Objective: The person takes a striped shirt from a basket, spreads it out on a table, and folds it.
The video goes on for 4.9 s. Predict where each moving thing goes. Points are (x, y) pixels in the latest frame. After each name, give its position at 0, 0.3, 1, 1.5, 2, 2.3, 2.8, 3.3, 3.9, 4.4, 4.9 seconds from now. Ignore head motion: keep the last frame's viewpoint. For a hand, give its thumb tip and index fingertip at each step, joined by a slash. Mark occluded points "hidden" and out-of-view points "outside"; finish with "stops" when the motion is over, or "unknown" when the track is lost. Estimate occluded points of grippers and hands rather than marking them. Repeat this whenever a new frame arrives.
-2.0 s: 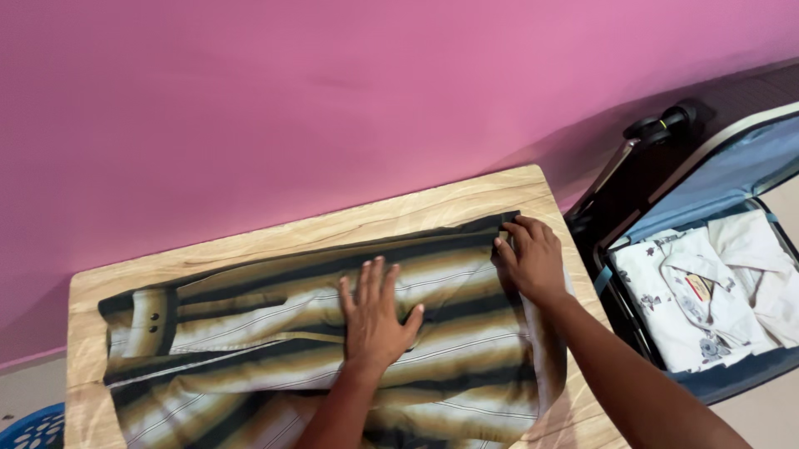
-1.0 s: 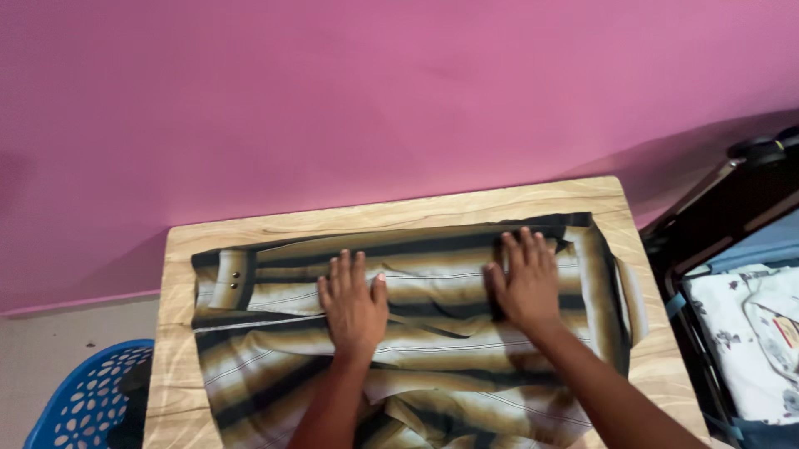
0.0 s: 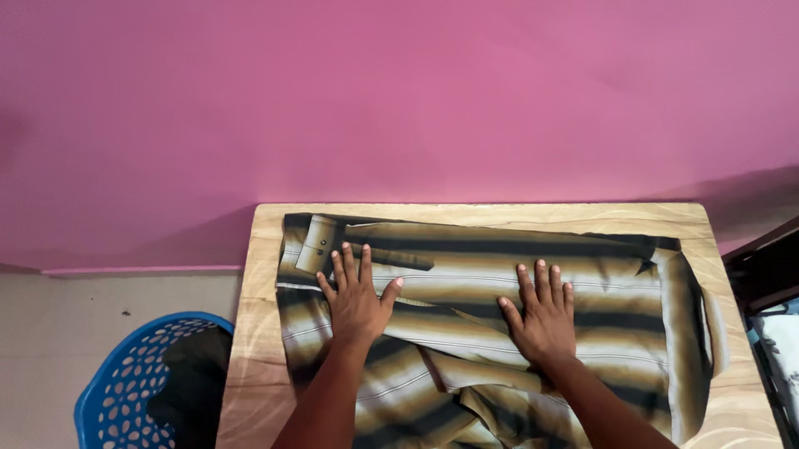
brown, black and white striped shirt: (487, 334) (482, 331) (481, 333) (475, 335) (480, 335) (472, 339) (463, 336) (469, 331) (475, 325) (483, 322) (476, 321)
left hand: (401, 279)/(364, 247) (400, 272)/(364, 239) (386, 298)/(356, 259) (383, 301)/(355, 257) (397, 331)/(367, 286) (388, 335)/(361, 286) (386, 344)/(362, 288) (458, 336)/(429, 287) (465, 356)/(432, 294) (401, 348)/(369, 331) (431, 370)/(416, 340)
right hand: (502, 300)/(522, 265) (500, 300)/(521, 265) (501, 299)/(523, 264) (500, 297)/(522, 262) (503, 296)/(525, 261) (511, 317)/(538, 283) (571, 340)/(594, 317) (597, 321)/(618, 289) (571, 296)/(581, 260) (617, 369)/(640, 348) (571, 379)/(579, 357)

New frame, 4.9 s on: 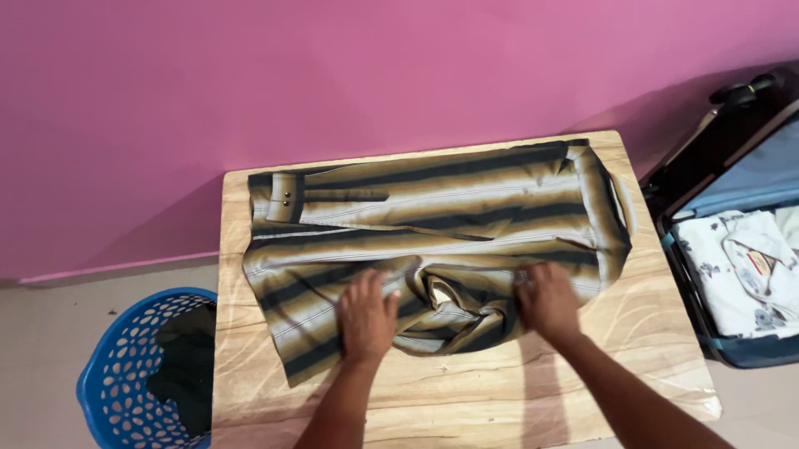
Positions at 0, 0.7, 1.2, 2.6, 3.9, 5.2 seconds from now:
brown, black and white striped shirt: (433, 249) (430, 252) (452, 253) (432, 257) (431, 241) (432, 262)
left hand: (398, 293)/(382, 272) (410, 300)/(393, 276) (393, 339)/(393, 310) (408, 310)/(396, 297) (324, 296)/(305, 280) (381, 315)/(355, 266)
right hand: (520, 286)/(524, 269) (501, 299)/(504, 282) (459, 346)/(451, 321) (423, 314)/(422, 299) (545, 303)/(560, 286) (506, 279)/(521, 258)

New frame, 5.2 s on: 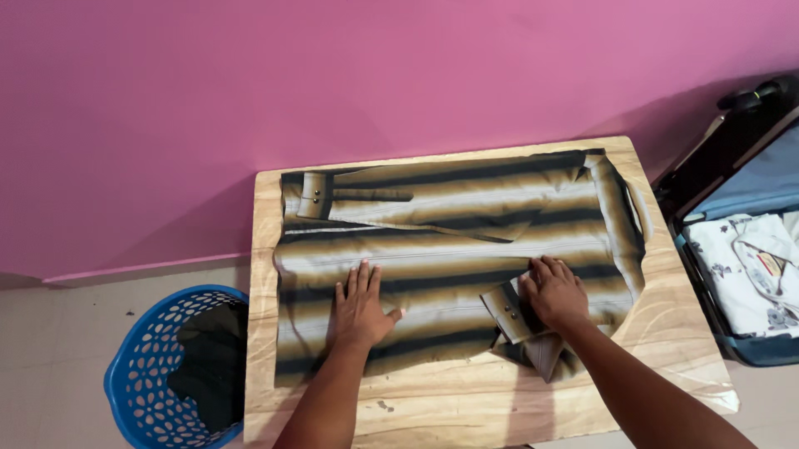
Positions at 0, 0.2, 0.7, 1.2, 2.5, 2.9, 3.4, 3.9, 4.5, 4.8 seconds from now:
left hand: (402, 309)/(377, 262) (404, 320)/(373, 266) (374, 247)/(360, 239) (333, 232)/(322, 241) (324, 232)/(324, 247) (333, 236)/(336, 249) (338, 240)/(340, 255) (337, 244)/(313, 259) (388, 237)/(357, 216) (390, 232)/(360, 209)
right hand: (521, 276)/(534, 256) (523, 269)/(535, 255) (526, 231)/(545, 221) (534, 208)/(540, 212) (548, 217)/(553, 221) (547, 217)/(550, 222) (537, 232)/(543, 233) (540, 229)/(570, 220) (514, 226)/(531, 202) (510, 217)/(530, 194)

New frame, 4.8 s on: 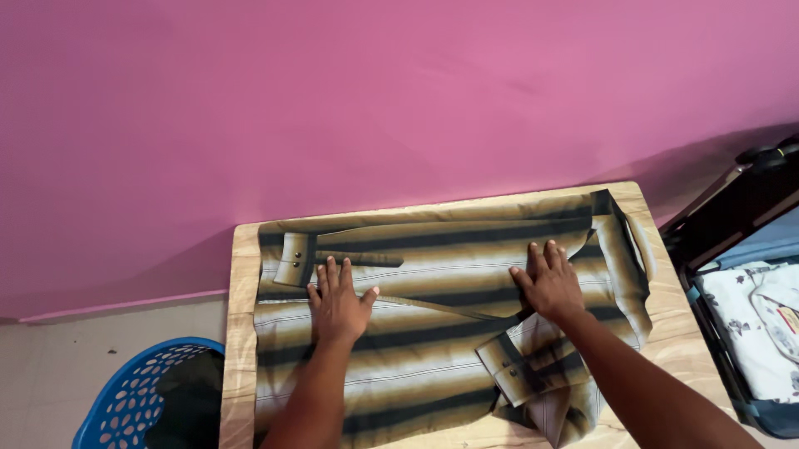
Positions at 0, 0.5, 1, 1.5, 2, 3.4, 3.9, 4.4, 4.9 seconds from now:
brown, black and white striped shirt: (446, 314) (441, 323) (433, 325) (443, 327) (444, 325) (443, 324) (439, 321) (441, 302) (442, 295)
left hand: (377, 290)/(344, 261) (395, 320)/(371, 289) (471, 370)/(463, 347) (531, 311)/(521, 303) (485, 407)/(487, 393) (477, 379)/(467, 367) (387, 402)/(391, 388) (340, 348)/(339, 338) (328, 347)/(319, 325)
right hand: (513, 270)/(536, 242) (522, 296)/(528, 281) (549, 339)/(553, 323) (554, 344)/(557, 308) (666, 315)/(700, 301) (552, 387)/(549, 350) (572, 384)/(563, 370) (555, 364)/(551, 339) (546, 318)/(551, 299)

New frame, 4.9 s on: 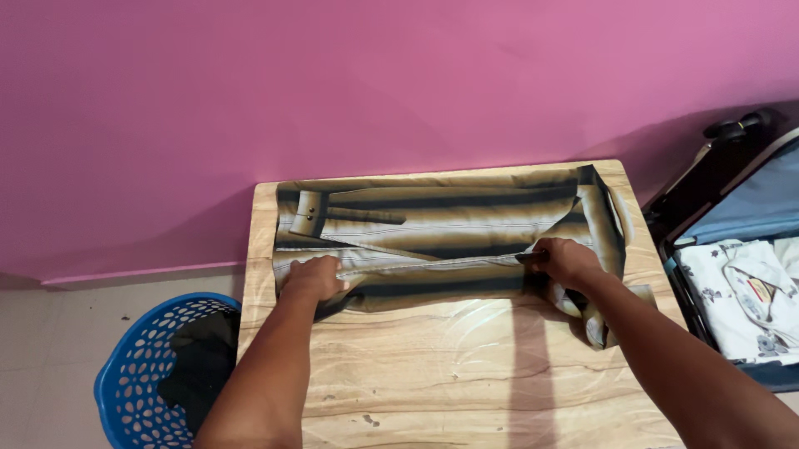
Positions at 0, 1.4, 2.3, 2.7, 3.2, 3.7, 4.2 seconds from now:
brown, black and white striped shirt: (443, 247) (447, 239) (442, 239) (440, 238) (454, 239) (465, 236) (458, 238)
left hand: (344, 287)/(337, 271) (346, 283)/(319, 259) (351, 283)/(318, 254) (477, 289)/(474, 256) (502, 302)/(499, 267) (506, 283)/(495, 255) (510, 229)/(499, 212)
right hand: (532, 267)/(537, 254) (469, 286)/(472, 248) (468, 292)/(473, 253) (560, 269)/(564, 250) (632, 303)/(633, 287) (654, 180)/(654, 173) (540, 220)/(539, 204)

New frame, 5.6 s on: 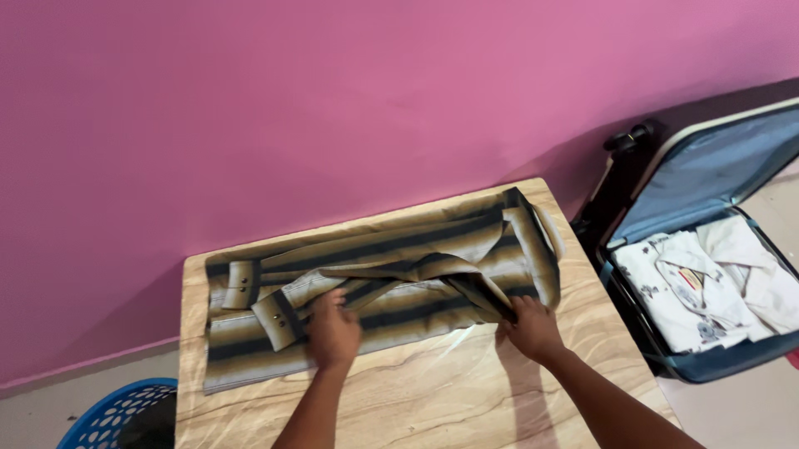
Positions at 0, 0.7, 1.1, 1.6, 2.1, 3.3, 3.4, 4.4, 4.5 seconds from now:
brown, black and white striped shirt: (385, 282) (388, 285) (397, 279) (407, 283) (404, 282) (391, 283) stops
left hand: (347, 311)/(340, 292) (466, 283)/(477, 271) (464, 307)/(467, 281) (435, 262)/(425, 266) (439, 273)/(429, 255) (379, 284)/(378, 290) (369, 289)/(369, 293) (279, 329)/(286, 337) (259, 332)/(263, 340)
right hand: (504, 321)/(511, 304) (511, 304)/(513, 289) (517, 322)/(516, 306) (532, 304)/(534, 303) (530, 289)/(539, 284) (523, 301)/(526, 280) (527, 301)/(526, 285) (511, 306)/(508, 296) (512, 306)/(509, 297)

